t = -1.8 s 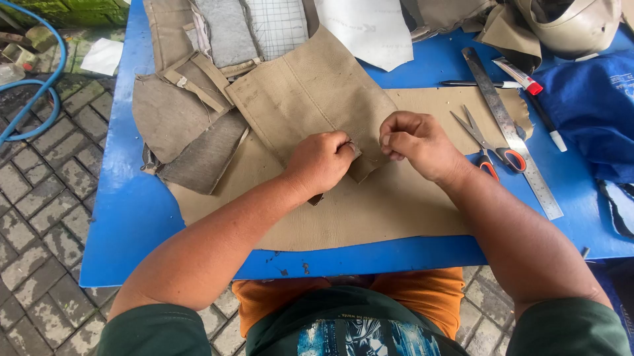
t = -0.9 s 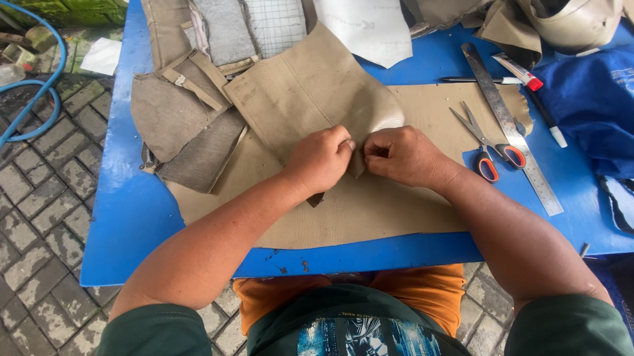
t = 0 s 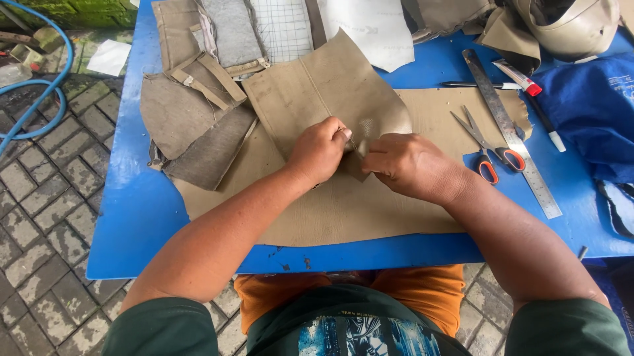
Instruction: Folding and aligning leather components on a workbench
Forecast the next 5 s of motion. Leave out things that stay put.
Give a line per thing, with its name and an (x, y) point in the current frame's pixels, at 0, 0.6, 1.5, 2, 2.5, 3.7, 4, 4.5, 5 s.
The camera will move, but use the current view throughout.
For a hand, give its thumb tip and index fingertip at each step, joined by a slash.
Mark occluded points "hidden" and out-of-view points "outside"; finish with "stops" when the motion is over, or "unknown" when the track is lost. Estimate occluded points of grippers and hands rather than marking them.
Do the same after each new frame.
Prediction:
right hand: (372, 163)/(374, 173) (365, 153)/(365, 148) (381, 151)/(374, 153) (364, 157)/(366, 153) (376, 148)/(374, 145) (371, 150)/(370, 149) (380, 150)/(385, 149) (389, 142)/(386, 141) (369, 148)/(367, 143)

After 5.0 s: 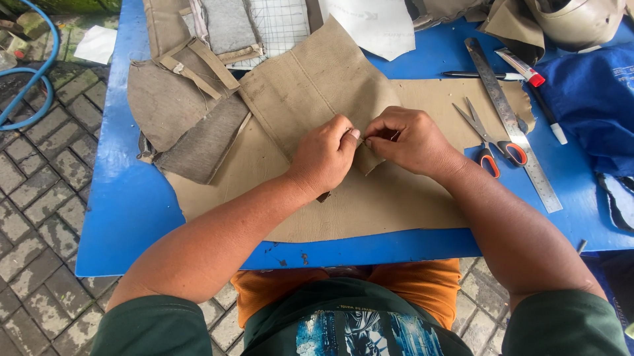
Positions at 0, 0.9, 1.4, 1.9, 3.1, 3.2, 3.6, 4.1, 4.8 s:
left hand: (355, 132)/(349, 136) (355, 153)/(356, 139) (351, 146)/(354, 139) (350, 144)/(353, 136) (350, 137)/(352, 134) (351, 138)/(352, 134) stops
right hand: (368, 140)/(366, 135) (375, 143)/(371, 143) (373, 148)/(368, 140) (369, 144)/(368, 138) (376, 154)/(375, 142) (376, 153)/(375, 140) (368, 141)/(370, 140) (374, 135)/(374, 133) (368, 143)/(370, 140)

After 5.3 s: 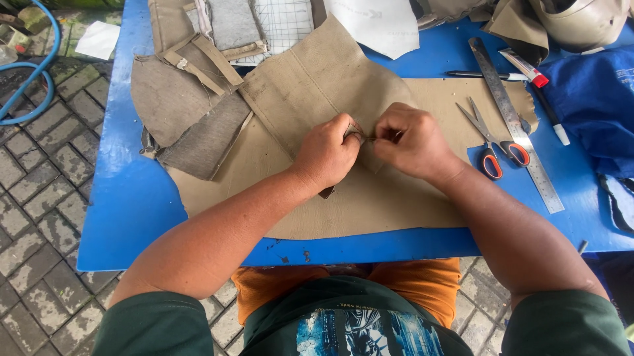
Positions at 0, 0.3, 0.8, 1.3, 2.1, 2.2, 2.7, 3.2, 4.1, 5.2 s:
tan stitched leather panel: (323, 97) (324, 97) (324, 97) (330, 97) (353, 105) (352, 105) (352, 105) (383, 112) (398, 149) (404, 145)
left hand: (358, 135)/(356, 132) (359, 136)/(356, 135) (356, 135)/(357, 132) (383, 145)/(362, 140) (363, 134)/(361, 143) (366, 133)/(361, 143) (355, 131)/(355, 133) (346, 111)/(364, 98) (351, 143)/(351, 136) (357, 140)/(362, 119)
right hand: (377, 140)/(378, 141) (403, 119)/(405, 118) (386, 147)/(375, 135) (379, 127)/(374, 123) (383, 130)/(381, 137) (384, 131)/(382, 136) (378, 127)/(379, 129) (501, 95)/(517, 36) (378, 135)/(374, 127) (379, 134)/(378, 132)

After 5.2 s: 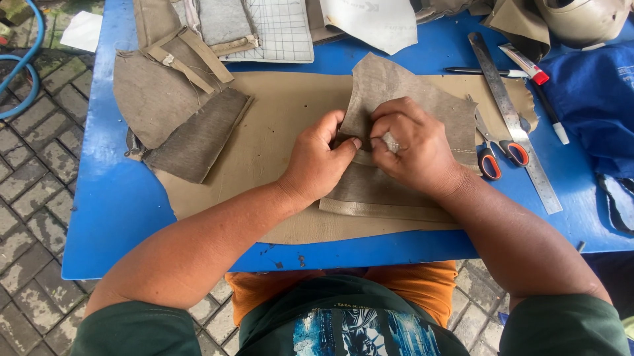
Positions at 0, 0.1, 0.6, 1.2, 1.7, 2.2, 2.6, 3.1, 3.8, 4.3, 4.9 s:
tan stitched leather panel: (401, 148) (400, 149) (400, 148) (398, 146) (400, 147) (399, 146) (400, 148) (398, 146) (397, 148) (397, 146) (380, 132)
left hand: (353, 143)/(358, 121) (350, 142)/(353, 122) (351, 142)/(355, 121) (350, 142)/(352, 124) (356, 145)/(354, 127) (355, 143)/(354, 124) (360, 146)/(361, 123) (355, 142)/(355, 121) (356, 142)/(349, 101) (356, 141)/(350, 102) (333, 128)/(323, 103)
right hand: (376, 136)/(375, 135) (393, 126)/(389, 128) (385, 126)/(387, 125) (400, 105)/(399, 107) (368, 135)/(371, 132) (389, 127)/(388, 121) (377, 136)/(378, 138) (372, 135)/(370, 133) (379, 133)/(380, 130) (380, 131)/(379, 127) (413, 94)/(414, 88)

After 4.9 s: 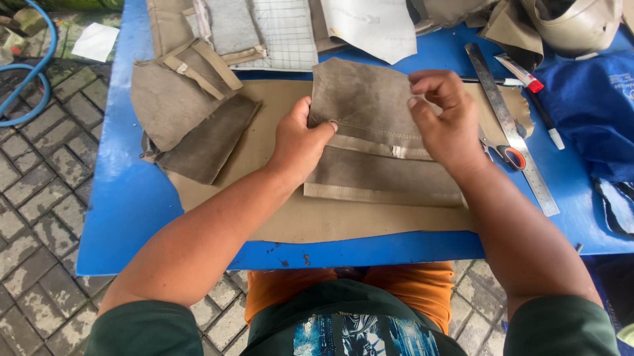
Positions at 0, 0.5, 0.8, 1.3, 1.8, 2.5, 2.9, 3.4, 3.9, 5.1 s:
tan stitched leather panel: (381, 135) (367, 132) (363, 129) (369, 128) (374, 131) (366, 132) (368, 132) (358, 128) (345, 119) (351, 123)
left hand: (337, 131)/(328, 108) (318, 120)/(314, 109) (320, 117)/(313, 96) (323, 122)/(317, 97) (326, 125)/(321, 99) (320, 125)/(313, 93) (322, 128)/(312, 95) (310, 121)/(307, 93) (298, 118)/(293, 89) (298, 119)/(286, 83)
right hand: (413, 99)/(414, 93) (331, 114)/(320, 109) (326, 118)/(324, 114) (333, 114)/(339, 116) (334, 122)/(338, 124) (330, 126)/(331, 125) (331, 122)/(338, 129) (338, 115)/(333, 106) (315, 109)/(305, 107) (315, 108)/(311, 110)

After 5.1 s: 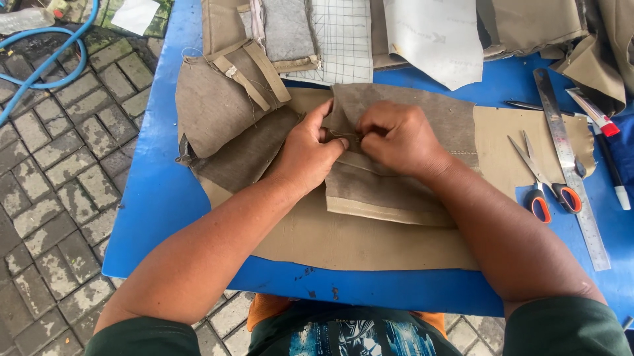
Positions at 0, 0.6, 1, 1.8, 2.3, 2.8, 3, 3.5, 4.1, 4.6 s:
right hand: (365, 135)/(361, 137) (359, 138)/(364, 142) (382, 123)/(383, 121) (355, 142)/(359, 138) (366, 139)/(361, 135) (365, 140)/(359, 136) (363, 136)/(365, 139) (364, 134)/(360, 135) (375, 118)/(367, 117) (366, 126)/(359, 126)

